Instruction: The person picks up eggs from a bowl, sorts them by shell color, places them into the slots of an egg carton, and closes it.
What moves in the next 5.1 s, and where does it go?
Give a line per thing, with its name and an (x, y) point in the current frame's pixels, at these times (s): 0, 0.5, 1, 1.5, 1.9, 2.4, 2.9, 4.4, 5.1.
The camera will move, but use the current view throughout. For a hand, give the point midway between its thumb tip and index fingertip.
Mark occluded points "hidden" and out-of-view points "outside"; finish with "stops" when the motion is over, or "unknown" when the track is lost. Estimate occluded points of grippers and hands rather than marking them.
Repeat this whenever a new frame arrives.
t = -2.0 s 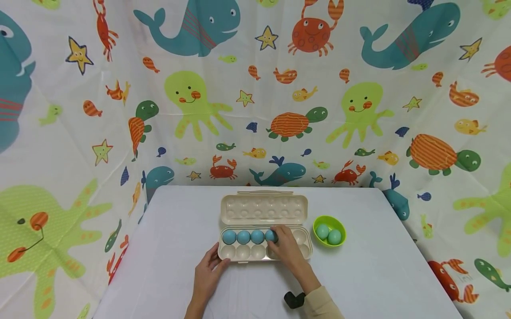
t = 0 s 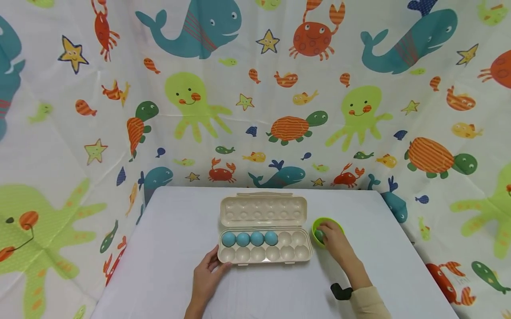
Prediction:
green egg: (320, 234) (319, 234) (321, 233) (322, 231) (324, 225) (296, 228) (257, 238) (229, 258) (229, 258)
right hand: (318, 234) (317, 233) (319, 234) (319, 232) (319, 226) (290, 229) (251, 240) (223, 258) (230, 253)

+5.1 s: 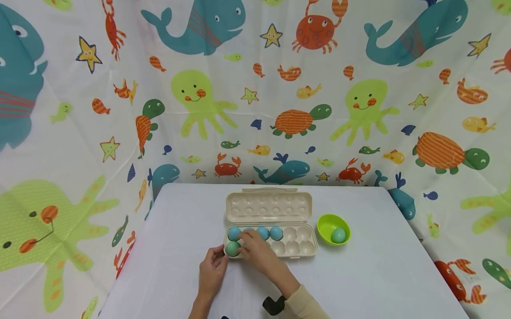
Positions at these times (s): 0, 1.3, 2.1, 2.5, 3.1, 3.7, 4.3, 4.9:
green egg: (338, 236) (338, 236) (333, 236) (333, 234) (334, 231) (327, 231) (326, 221) (280, 226)
right hand: (233, 244) (309, 230) (330, 234) (332, 234) (330, 230) (326, 229) (322, 222) (276, 226)

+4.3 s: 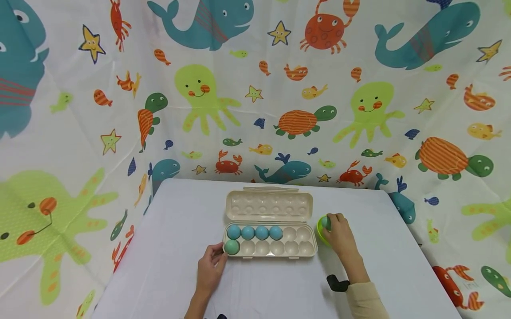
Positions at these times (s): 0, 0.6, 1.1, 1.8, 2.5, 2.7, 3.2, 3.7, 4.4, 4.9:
green egg: (327, 222) (281, 226) (253, 241) (247, 247) stops
left hand: (220, 251) (221, 251) (221, 251) (221, 251) (221, 252) (221, 252) (219, 251) (219, 250) (215, 195) (228, 190)
right hand: (322, 223) (276, 226) (248, 243) (243, 246) (245, 246) (250, 234) (293, 190) (300, 190) stops

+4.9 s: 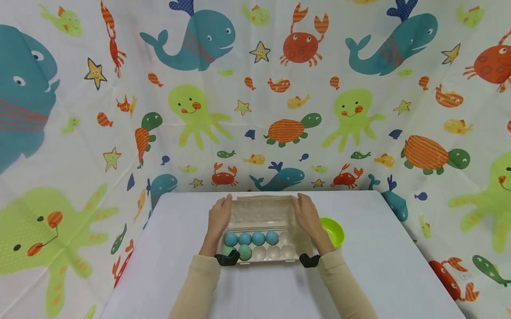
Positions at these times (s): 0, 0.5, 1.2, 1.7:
beige plastic egg carton: (263, 229) (265, 235) (265, 242) (266, 244)
left hand: (222, 197) (220, 208) (229, 246) (230, 254)
right hand: (291, 197) (296, 207) (295, 241) (295, 248)

